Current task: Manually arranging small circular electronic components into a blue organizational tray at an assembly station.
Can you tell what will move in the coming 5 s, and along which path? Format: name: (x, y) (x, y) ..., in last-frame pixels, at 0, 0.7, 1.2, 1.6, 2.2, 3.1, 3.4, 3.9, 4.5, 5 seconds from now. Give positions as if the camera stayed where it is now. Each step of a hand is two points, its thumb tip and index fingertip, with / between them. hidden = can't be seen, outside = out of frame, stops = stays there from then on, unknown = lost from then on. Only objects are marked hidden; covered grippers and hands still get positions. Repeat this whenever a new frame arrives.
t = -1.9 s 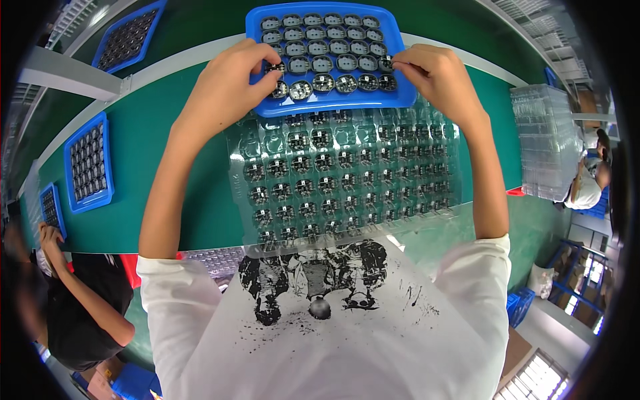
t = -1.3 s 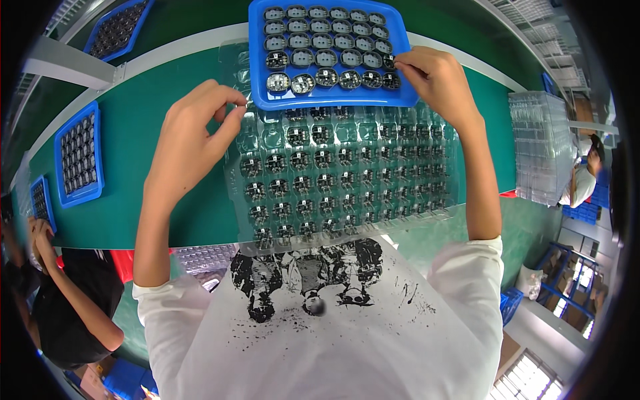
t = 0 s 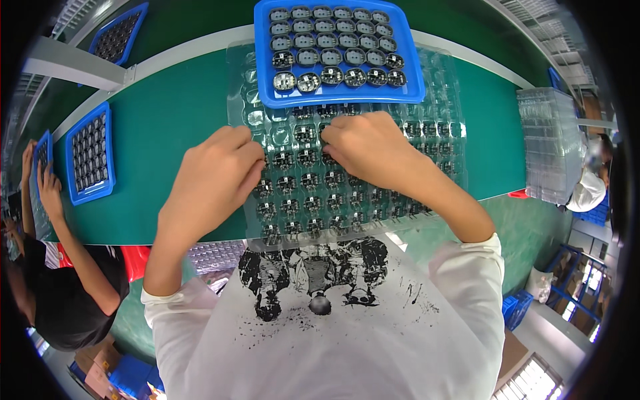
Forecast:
round black circuit component: (262, 162) (305, 57) (307, 59) (298, 55) stops
round black circuit component: (325, 132) (372, 56) (371, 60) (360, 55) (364, 57) (371, 59) stops
round black circuit component: hidden hidden hidden hidden hidden hidden (295, 94) (281, 45) stops
left hand: (251, 164)/(251, 157) (297, 57)/(294, 54) (304, 58)/(299, 58) (294, 58)/(291, 57) (299, 50)/(294, 44) (288, 136)/(292, 127) (287, 108)/(280, 104) (271, 44)/(265, 43) (272, 47)/(268, 45) (272, 49)/(267, 49)
right hand: (333, 149)/(337, 140) (382, 59)/(383, 55) (376, 62)/(378, 59) (370, 59)/(372, 56) (381, 61)/(381, 48) (404, 52)/(403, 46) (397, 46)/(396, 41) stops

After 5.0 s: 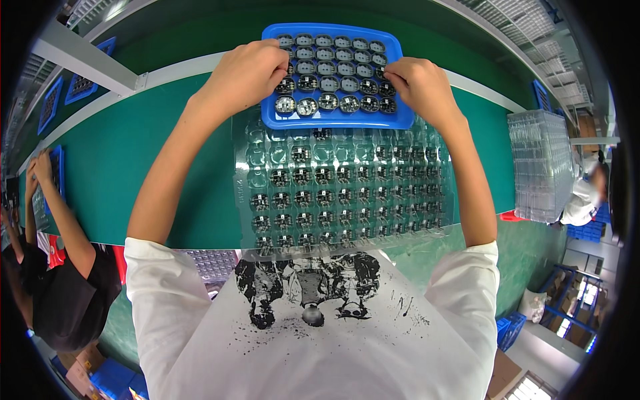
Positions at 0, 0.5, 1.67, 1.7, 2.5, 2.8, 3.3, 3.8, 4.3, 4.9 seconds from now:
round black circuit component: (289, 69) hidden hidden hidden hidden hidden hidden hidden hidden (276, 69)
round black circuit component: (301, 154) (301, 154) hidden hidden (334, 84) (334, 84) (330, 85) hidden hidden (319, 84)
round black circuit component: (321, 133) (321, 133) (350, 85) (350, 85) (347, 84) stops
round black circuit component: hidden hidden hidden hidden hidden hidden hidden hidden (437, 153) (422, 150)
left hand: (279, 71)/(275, 72) (309, 58)/(304, 58) (319, 86)/(312, 86) (323, 84)/(316, 85) (327, 84)/(321, 84) (326, 86)/(320, 84) (323, 84)/(318, 82) (349, 84)/(342, 80) (343, 80)/(335, 79) (364, 160)/(362, 156)
right hand: (390, 75)/(391, 72) (390, 78)/(390, 72) (365, 87)/(365, 80) (364, 88)/(363, 80) (357, 90)/(356, 84) (356, 89)/(356, 84) (403, 78)/(400, 66) (425, 89)/(423, 79) (446, 134)/(445, 127) (433, 158)/(435, 155)

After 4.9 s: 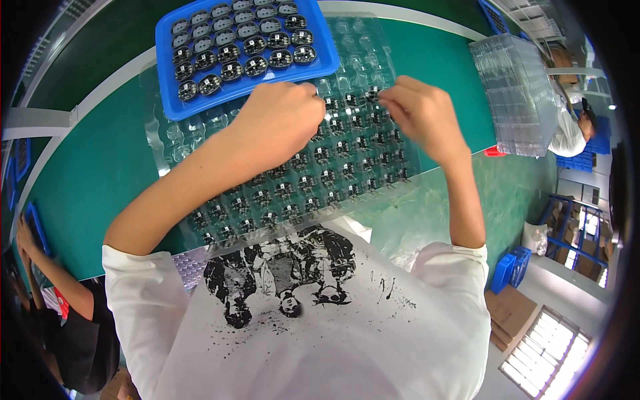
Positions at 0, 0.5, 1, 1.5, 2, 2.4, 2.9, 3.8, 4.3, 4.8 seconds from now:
round black circuit component: (373, 96) (372, 94) (305, 7) (297, 8) (301, 6) (301, 7) (304, 5) hidden hidden hidden
left hand: (305, 122)/(301, 118) (317, 119)/(323, 110) (323, 131)/(332, 124) (338, 134)/(343, 129) (345, 134)/(349, 129) (349, 133)/(353, 129) (353, 132)/(355, 130) stops
right hand: (388, 102)/(390, 98) (385, 103)/(386, 101) (319, 6)/(322, 4) (305, 6)/(307, 3) (309, 2)/outside outside outside (293, 18)/(294, 13) stops

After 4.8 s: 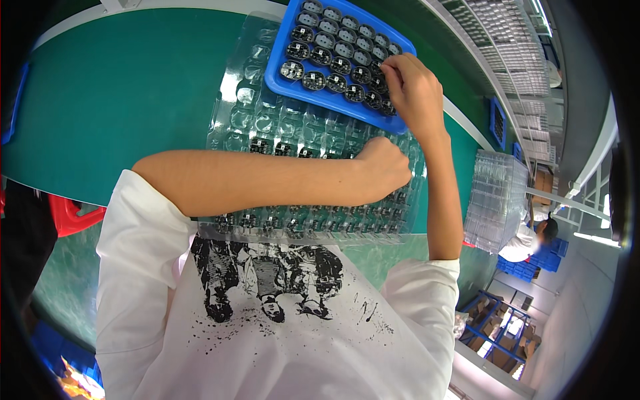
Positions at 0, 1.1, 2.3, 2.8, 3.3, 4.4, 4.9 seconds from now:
left hand: (373, 179)/(375, 178) (369, 179)/(374, 176) (376, 168)/(384, 162) (285, 5)/(283, 2) (285, 15)/(284, 12) (288, 17)/(285, 14) outside
right hand: (385, 69)/(388, 66) (404, 68)/(405, 61) (415, 67)/(415, 64) (438, 93)/(431, 87) (435, 95)/(427, 90) stops

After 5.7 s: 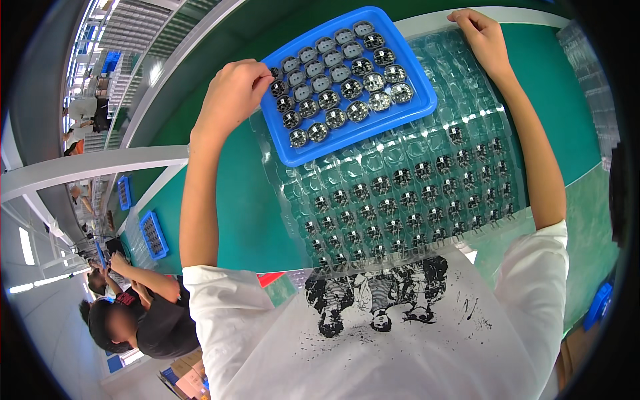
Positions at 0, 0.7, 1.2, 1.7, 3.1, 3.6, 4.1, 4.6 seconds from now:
round black circuit component: (456, 133) (456, 133) (456, 133) (456, 133) (456, 133) (456, 133) (457, 131) (367, 60)
left hand: (267, 80)/(264, 80) (264, 79)/(263, 79) (267, 78)/(263, 79) (268, 80)/(267, 79) (273, 80)/(270, 79) (272, 109)/(276, 95) (308, 207)/(306, 197) (277, 176)/(271, 165)
right hand: (458, 17)/(453, 19) (461, 19)/(455, 23) (462, 20)/(456, 23) (462, 20)/(456, 23) (462, 21)/(456, 24) (465, 22)/(462, 22) (464, 139)/(464, 131) (366, 61)/(362, 54)

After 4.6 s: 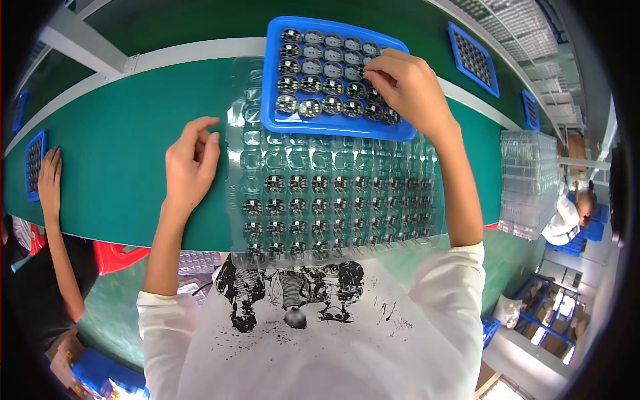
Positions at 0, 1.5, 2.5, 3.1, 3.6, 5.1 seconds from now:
round black circuit component: (368, 74) hidden hidden hidden hidden (351, 68)
round black circuit component: (319, 184) (319, 184) (335, 69) stops
round black circuit component: (297, 183) (282, 179) hidden hidden (295, 132) (312, 59)
left hand: (214, 136)/(213, 121) (277, 197)/(270, 192) (280, 189)/(272, 190) (278, 187)/(273, 186) (283, 145)/(278, 141) (308, 61)/(305, 57)
right hand: (371, 74)/(371, 68) (353, 104)/(353, 93) (344, 68)/(347, 63) (342, 67)/(344, 63) (352, 67)/(354, 59) (365, 185)/(367, 176)

